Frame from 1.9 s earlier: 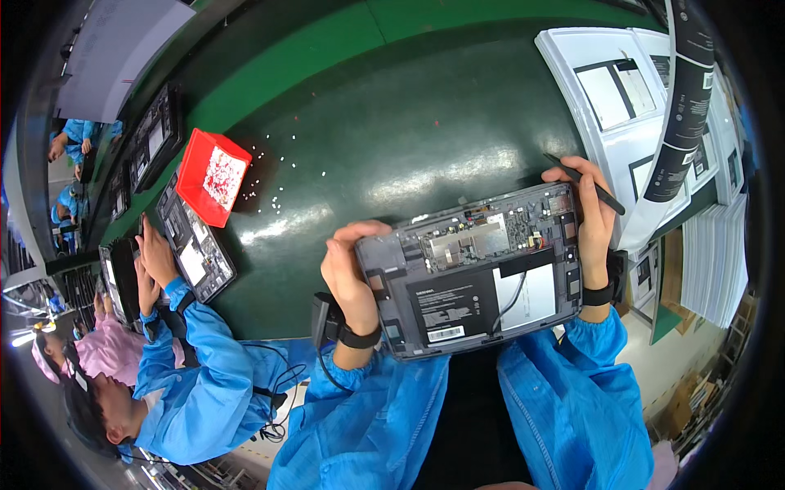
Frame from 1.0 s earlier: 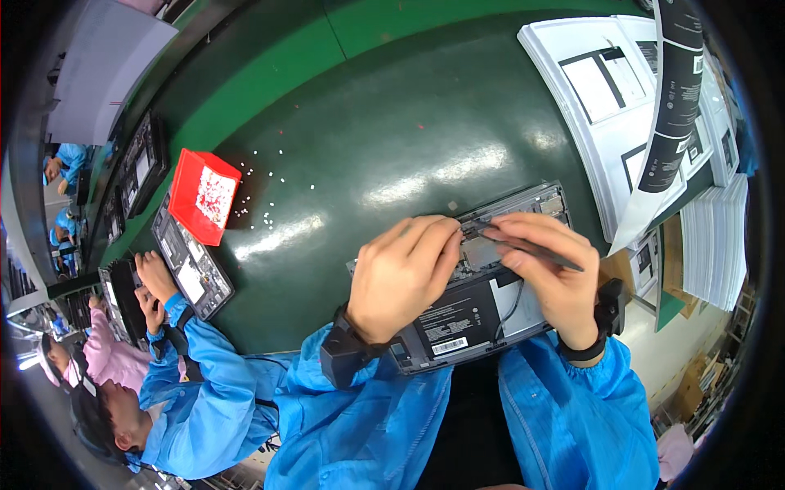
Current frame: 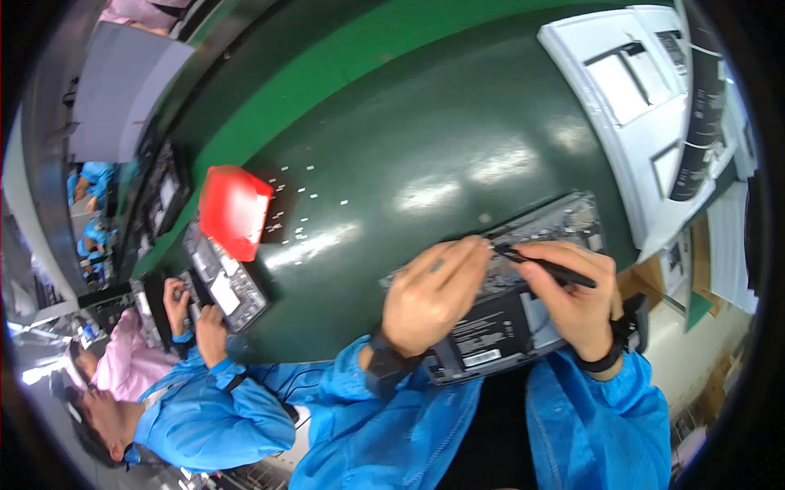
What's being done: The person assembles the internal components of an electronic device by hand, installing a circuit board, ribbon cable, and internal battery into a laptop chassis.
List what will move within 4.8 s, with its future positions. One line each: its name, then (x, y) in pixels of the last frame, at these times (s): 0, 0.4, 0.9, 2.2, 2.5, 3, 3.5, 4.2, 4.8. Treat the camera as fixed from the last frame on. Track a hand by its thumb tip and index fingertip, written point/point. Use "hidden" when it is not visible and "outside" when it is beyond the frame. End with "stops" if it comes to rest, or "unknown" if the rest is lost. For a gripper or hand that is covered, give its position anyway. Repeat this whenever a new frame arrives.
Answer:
black tweezers: (549, 266) (537, 271) (567, 260) (566, 249) (569, 250) (562, 247) stops
left hand: (474, 266)/(482, 250) (471, 264)/(479, 246) (435, 260)/(445, 241) (481, 260)/(479, 241) (481, 261)/(482, 246) (482, 259)/(478, 247) (480, 252)/(473, 239) (484, 251)/(478, 239) (472, 281)/(488, 251)
right hand: (523, 269)/(525, 250) (513, 274)/(516, 255) (545, 264)/(537, 244) (546, 253)/(545, 232) (543, 254)/(541, 237) (537, 248)/(537, 233) (537, 248)/(538, 233) (535, 248)/(536, 234) (531, 252)/(532, 239)

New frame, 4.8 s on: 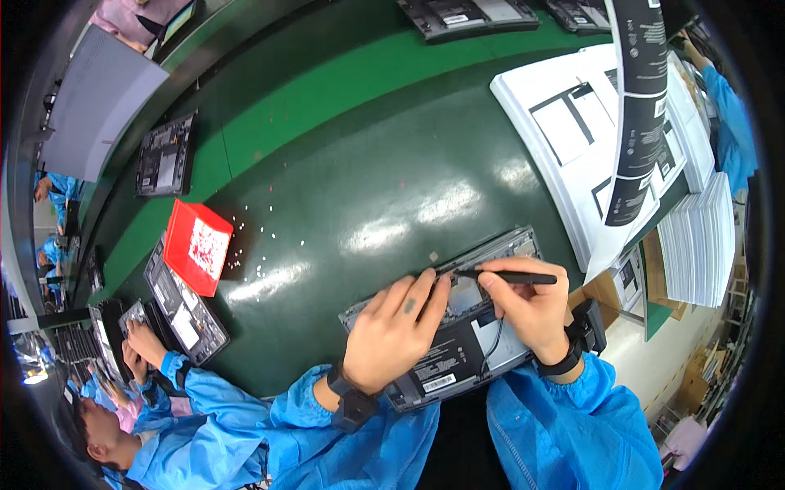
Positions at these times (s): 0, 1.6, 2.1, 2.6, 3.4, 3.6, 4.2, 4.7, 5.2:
black tweezers: (508, 277) (492, 297) (490, 296) (501, 285) (572, 266) (564, 261) (576, 186) (585, 173) (590, 154)
open laptop chassis with battery: (451, 323) (451, 304) (456, 310) (455, 329) (453, 324) (462, 322) (341, 177) (231, 88) (231, 88)
left hand: (429, 309)/(443, 280) (428, 308)/(434, 287) (428, 305)/(435, 287) (425, 311)/(431, 288) (356, 350)/(355, 340) (370, 359)/(363, 336) (231, 221)/(234, 195) (181, 106)/(174, 99) (377, 174)/(374, 144)
right hand: (483, 279)/(483, 268) (465, 302)/(467, 285) (466, 297)/(467, 283) (477, 285)/(478, 272) (536, 266)/(540, 248) (545, 269)/(546, 252) (556, 187)/(550, 170) (581, 170)/(571, 162) (592, 144)/(570, 147)

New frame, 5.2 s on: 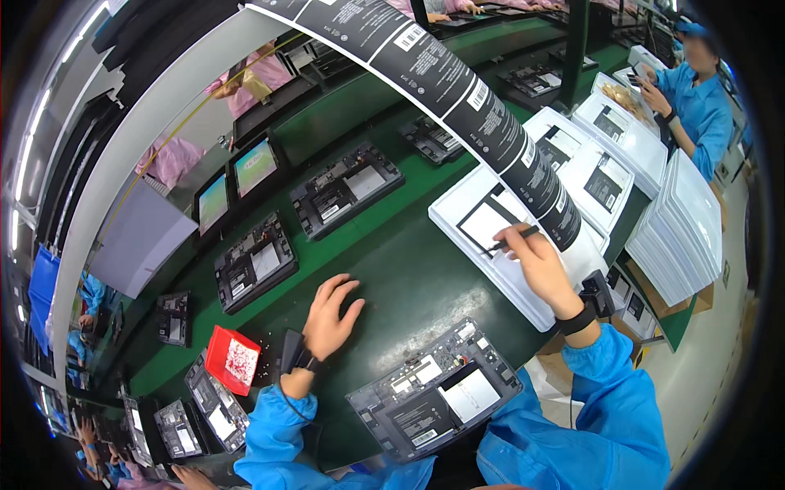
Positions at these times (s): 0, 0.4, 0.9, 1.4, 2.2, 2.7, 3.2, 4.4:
black tweezers: (513, 239) (430, 208) (430, 219) (424, 224) (420, 232) (425, 232) (431, 227) (446, 227)
left hand: (361, 304)/(355, 283) (373, 288)/(368, 282) (370, 288)/(370, 282) (360, 294)/(360, 289) (357, 293)/(358, 287) (361, 291)/(362, 285) (364, 289)/(365, 283) (376, 287)/(374, 283)
right hand: (508, 232)/(497, 241) (414, 206)/(420, 207) (412, 226)/(424, 226) (406, 228)/(420, 230) (402, 237)/(415, 234) (406, 236)/(420, 231) (408, 233)/(421, 225) (422, 235)/(439, 237)

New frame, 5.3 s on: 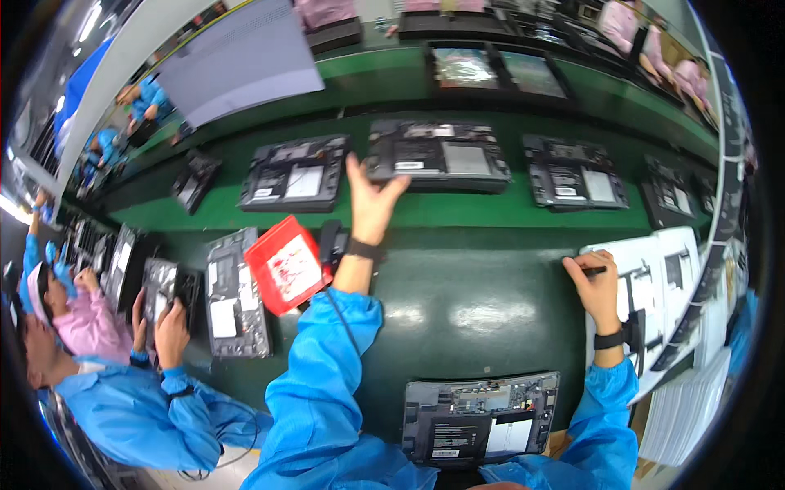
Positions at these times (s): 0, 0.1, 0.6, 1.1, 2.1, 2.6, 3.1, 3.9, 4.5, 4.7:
black tweezers: (592, 271) (585, 270) (570, 267) (559, 272) (568, 275) (626, 283) (639, 286) (603, 411) (566, 472) (568, 456)
open laptop chassis with battery: (438, 156) (440, 165) (448, 155) (525, 165) (568, 160) (552, 174) (530, 232) (451, 448) (456, 457) (475, 433)
open laptop chassis with battery: (574, 171) (574, 171) (574, 171) (574, 171) (570, 187) (554, 205) (523, 281) (461, 395) (459, 414) (477, 392)
left hand: (404, 179)/(353, 153) (382, 169)/(371, 166) (383, 175)/(385, 164) (515, 164)/(488, 136) (541, 150)/(541, 153) (510, 173)/(520, 173) (444, 246)/(460, 238) (366, 485)/(359, 439) outside/(361, 461) (408, 467)/(369, 413)
right hand: (567, 263)/(575, 273) (561, 262)/(569, 273) (553, 261)/(560, 271) (545, 263)/(548, 272) (552, 265)/(559, 274) (612, 249)/(606, 244) (646, 254)/(630, 230) (573, 458)/(570, 448) (560, 473)/(557, 466) (560, 449)/(560, 441)

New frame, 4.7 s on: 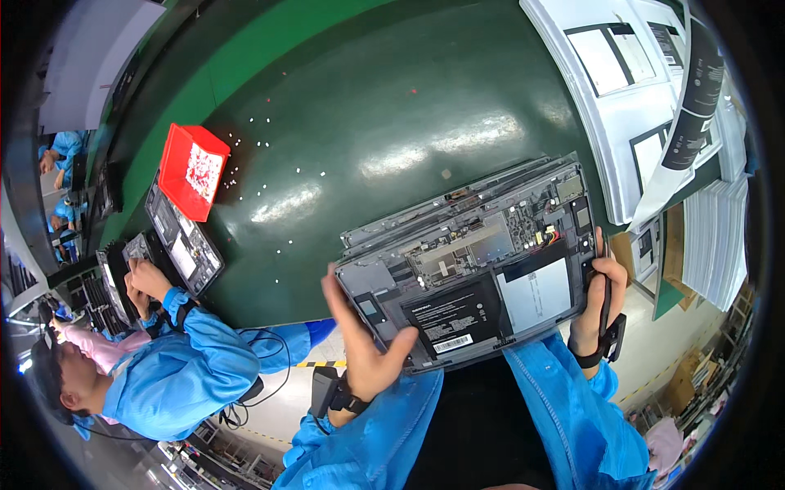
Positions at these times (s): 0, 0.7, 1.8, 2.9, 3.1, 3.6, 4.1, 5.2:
black tweezers: (606, 288) (659, 242) (537, 232) (530, 233) (531, 233) (544, 233) (555, 223) (561, 217)
open laptop chassis with battery: (469, 269) (482, 250) (482, 236) (481, 238) (482, 237) (484, 239) (466, 240) (468, 240)
open laptop chassis with battery: (454, 211) (481, 164) stops
left hand: (411, 332)/(341, 278) (440, 236)/(426, 174) (439, 213)/(454, 191) (443, 210)/(454, 190) (442, 209)/(456, 189) (440, 209)/(452, 190) (309, 181)/(306, 167) (455, 205)/(459, 187)
right hand: (593, 277)/(590, 265) (673, 260)/(646, 193) (491, 227)/(503, 203) (487, 220)/(498, 202) (491, 221)/(499, 202) (494, 226)/(503, 197) (512, 222)/(526, 196) (516, 213)/(524, 194)

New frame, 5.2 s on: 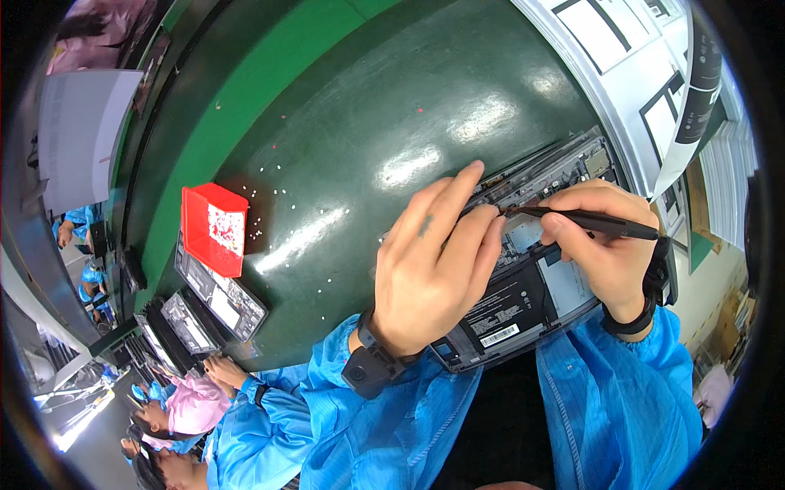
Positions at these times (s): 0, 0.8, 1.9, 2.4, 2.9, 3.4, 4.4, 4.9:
black tweezers: (589, 220) (584, 217) (578, 225) (566, 231) (578, 215) (652, 209) (571, 242) (569, 245)
open laptop chassis with battery: (503, 260) (501, 261) (503, 259) (502, 256) (508, 270) (498, 260) (201, 83) (201, 83)
left hand: (485, 225)/(486, 209) (488, 226)/(485, 214) (466, 248)/(491, 212) (481, 245)/(485, 221) (487, 250)/(491, 225) (426, 336)/(413, 306) (326, 46)/(313, 27) (339, 47)/(314, 52)
right hand: (545, 224)/(551, 203) (537, 216)/(543, 202) (529, 221)/(534, 204) (520, 231)/(522, 213) (536, 215)/(538, 199) (643, 230)/(636, 199) (537, 254)/(542, 231) (537, 260)/(540, 235)

